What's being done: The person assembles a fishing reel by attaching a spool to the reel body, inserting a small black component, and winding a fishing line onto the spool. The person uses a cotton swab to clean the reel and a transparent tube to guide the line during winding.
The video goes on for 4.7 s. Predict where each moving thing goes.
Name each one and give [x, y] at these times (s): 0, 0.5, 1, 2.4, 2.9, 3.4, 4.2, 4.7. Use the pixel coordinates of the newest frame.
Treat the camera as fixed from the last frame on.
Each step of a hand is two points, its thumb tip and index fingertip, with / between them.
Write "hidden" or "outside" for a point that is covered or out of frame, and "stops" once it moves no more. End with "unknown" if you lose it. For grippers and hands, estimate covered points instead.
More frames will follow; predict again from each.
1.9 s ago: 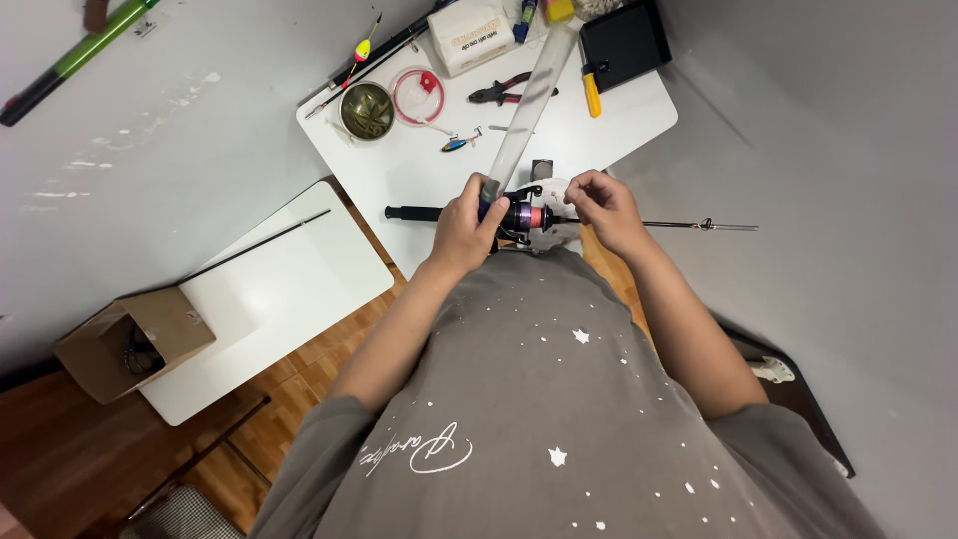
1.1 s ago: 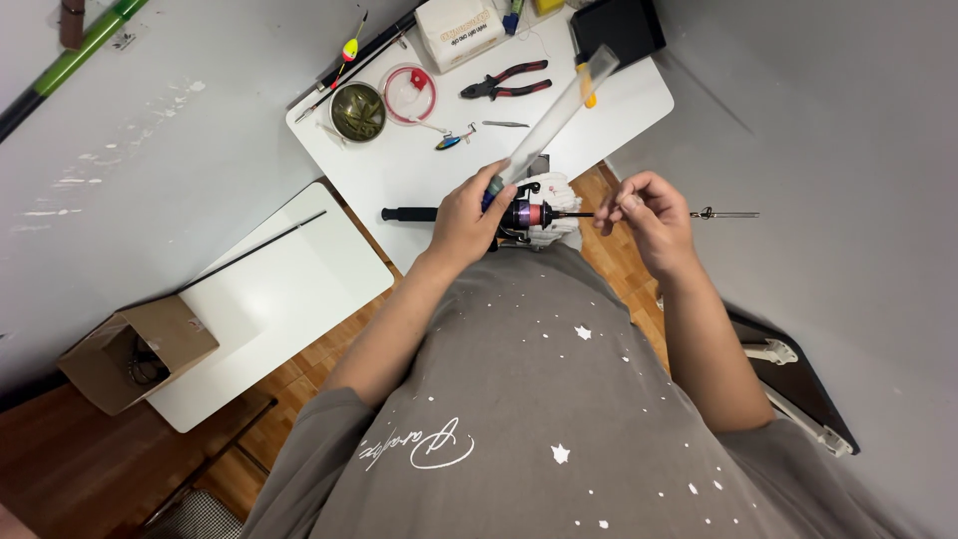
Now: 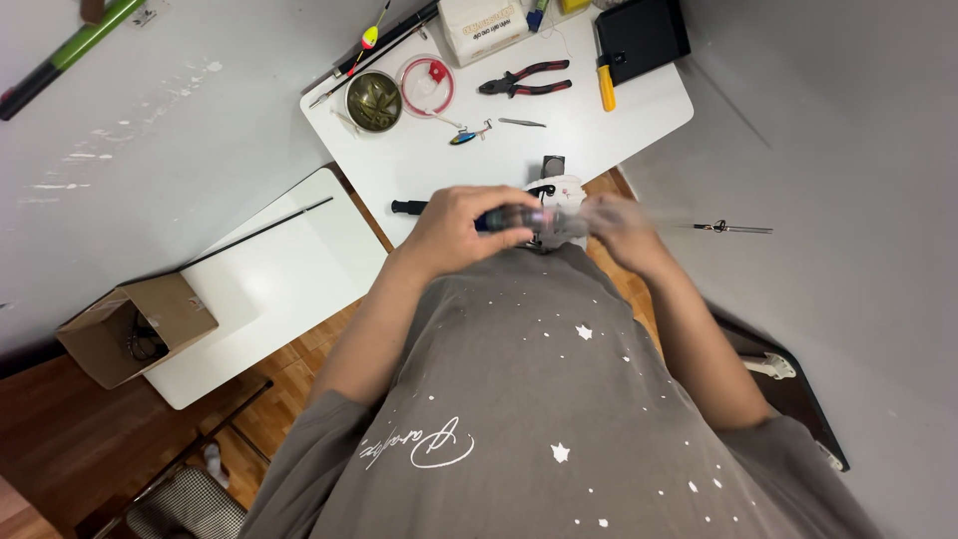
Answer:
transparent plastic tube with blue cap: [576, 222] [547, 175] [547, 257] [562, 191] [562, 212] [572, 267] [544, 235] [541, 260]
left hand: [532, 238]/[536, 205] [514, 198]/[512, 172] [531, 272]/[527, 236] [539, 211]/[520, 187] [545, 228]/[536, 199] [556, 277]/[549, 246] [542, 244]/[538, 225] [552, 286]/[555, 246]
right hand: [585, 213]/[582, 214] [574, 287]/[578, 279] [654, 160]/[652, 164] [582, 221]/[581, 208] [562, 258]/[566, 252] [575, 223]/[565, 226] [568, 248]/[571, 242] [568, 245]/[566, 243]

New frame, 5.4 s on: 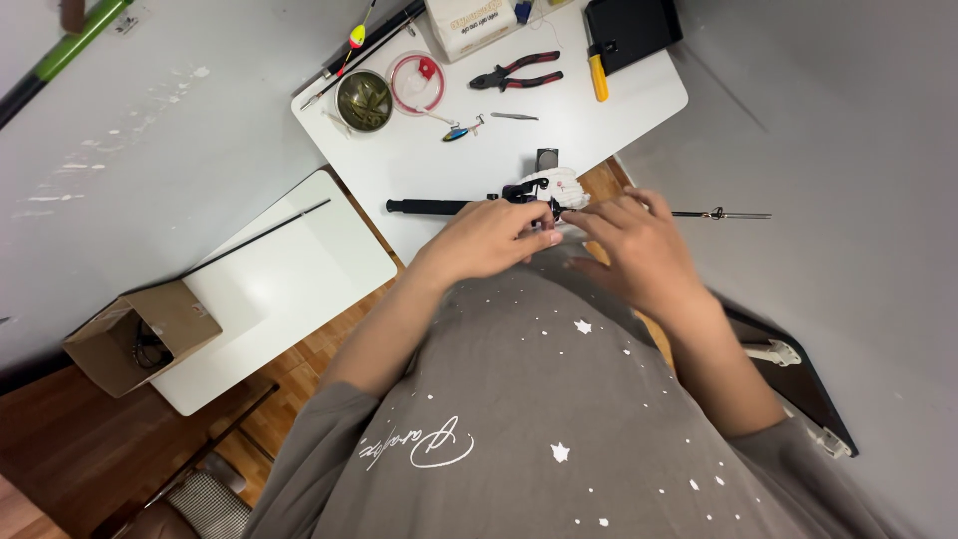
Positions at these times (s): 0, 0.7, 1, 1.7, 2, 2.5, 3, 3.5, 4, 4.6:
transparent plastic tube with blue cap: [536, 244] [539, 248] [543, 251] [544, 246] [549, 242] [548, 229] [551, 227] stops
left hand: [559, 236]/[541, 232] [548, 279]/[554, 242] [552, 272]/[544, 248] [553, 243]/[552, 220] [542, 260]/[559, 231] [543, 250]/[552, 211] [542, 244]/[551, 213] [543, 232]/[538, 213] [534, 237]/[532, 217] [524, 235]/[527, 210]
right hand: [573, 263]/[566, 216] [561, 251]/[575, 246] [559, 251]/[571, 250] [574, 259]/[576, 233] [582, 247]/[585, 236] [581, 244]/[596, 217] [581, 250]/[592, 221] [588, 242]/[600, 208] [591, 235]/[595, 203] [593, 239]/[595, 211]

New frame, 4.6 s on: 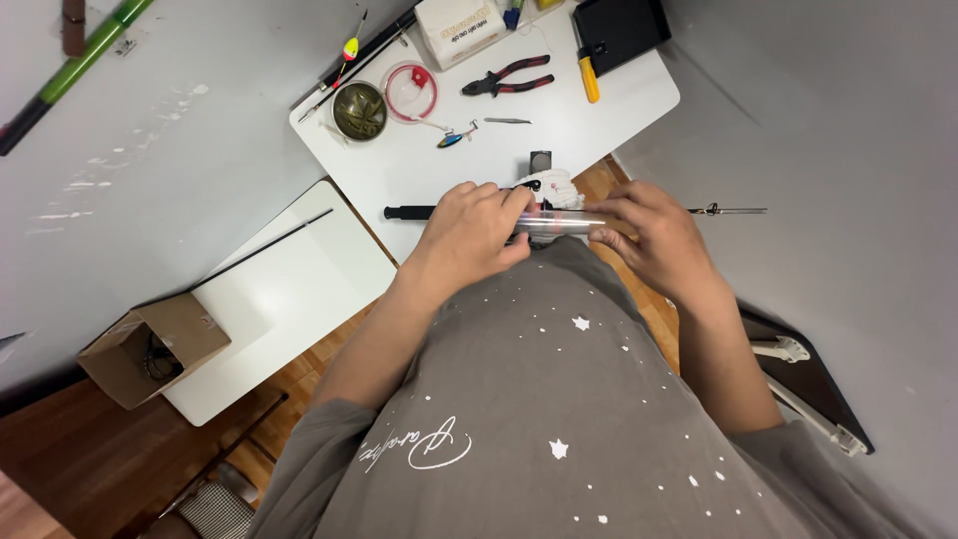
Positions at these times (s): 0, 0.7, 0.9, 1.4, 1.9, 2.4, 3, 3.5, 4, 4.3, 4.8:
transparent plastic tube with blue cap: [554, 223] [555, 221] [555, 220] [556, 215] [565, 200] [565, 192] [563, 207] [576, 187] [586, 211] [575, 258] [555, 230]
thin pink fishing line: hidden [549, 221] [547, 218] [543, 215] [550, 202] [550, 195] [554, 207] [556, 195] [564, 216] [564, 253] [554, 230]
left hand: [521, 235]/[523, 211] [520, 233]/[516, 207] [518, 234]/[519, 193] [521, 227]/[508, 207] [523, 218]/[508, 196] [523, 215]/[506, 194] [534, 221]/[515, 205] [531, 215]/[513, 198] [561, 231]/[537, 216] [554, 271]/[539, 238] [549, 246]/[525, 220]
right hand: [590, 238]/[591, 210] [587, 246]/[600, 207] [589, 240]/[596, 213] [589, 227]/[598, 206] [588, 214]/[606, 196] [585, 219]/[589, 202] [581, 216]/[578, 217] [569, 230]/[570, 230] [587, 227]/[588, 220] [598, 224]/[605, 215] [580, 230]/[575, 218]

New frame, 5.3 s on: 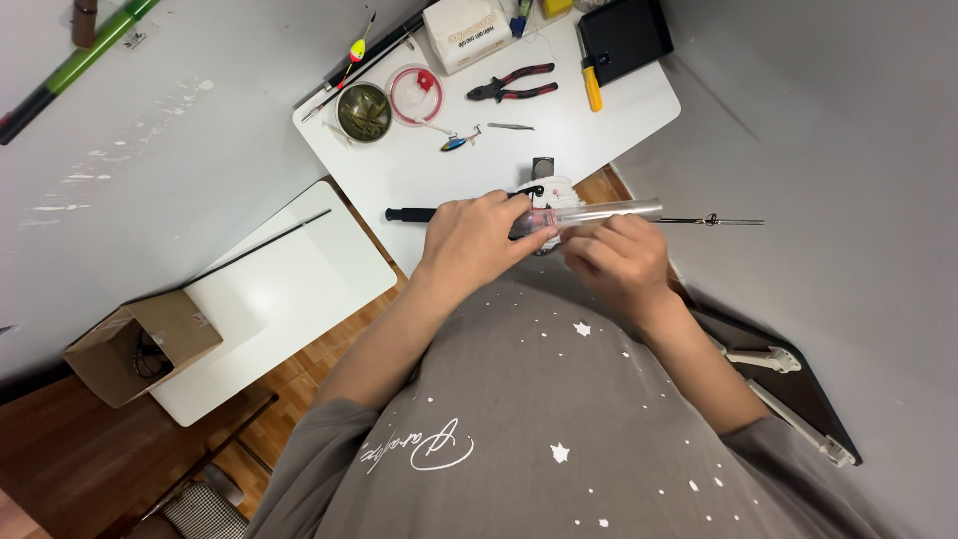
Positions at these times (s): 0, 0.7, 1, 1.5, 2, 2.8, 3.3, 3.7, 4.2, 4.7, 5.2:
transparent plastic tube with blue cap: [564, 217] [555, 220] [547, 235] [542, 258] [534, 270] [553, 253] [554, 255] [557, 251] [557, 252] [558, 250] [556, 241]
thin pink fishing line: [551, 219] [549, 221] [547, 235] hidden hidden [559, 255] [564, 257] [560, 251] [558, 252] [558, 250] [556, 241]
left hand: [551, 233]/[521, 217] [546, 239]/[522, 217] [549, 250]/[519, 231] [544, 275]/[551, 247] [542, 286]/[536, 263] [554, 264]/[561, 239] [555, 270]/[555, 249] [558, 279]/[561, 223] [549, 263]/[547, 245] [549, 264]/[548, 223] [533, 256]/[539, 229]
right hand: [569, 244]/[574, 249] [565, 236]/[570, 227] [560, 247]/[563, 226] [561, 271]/[571, 253] [549, 305]/[567, 262] [583, 270]/[584, 245] [584, 275]/[594, 239] [586, 265]/[595, 237] [586, 272]/[597, 241] [587, 260]/[596, 219] [588, 257]/[603, 230]

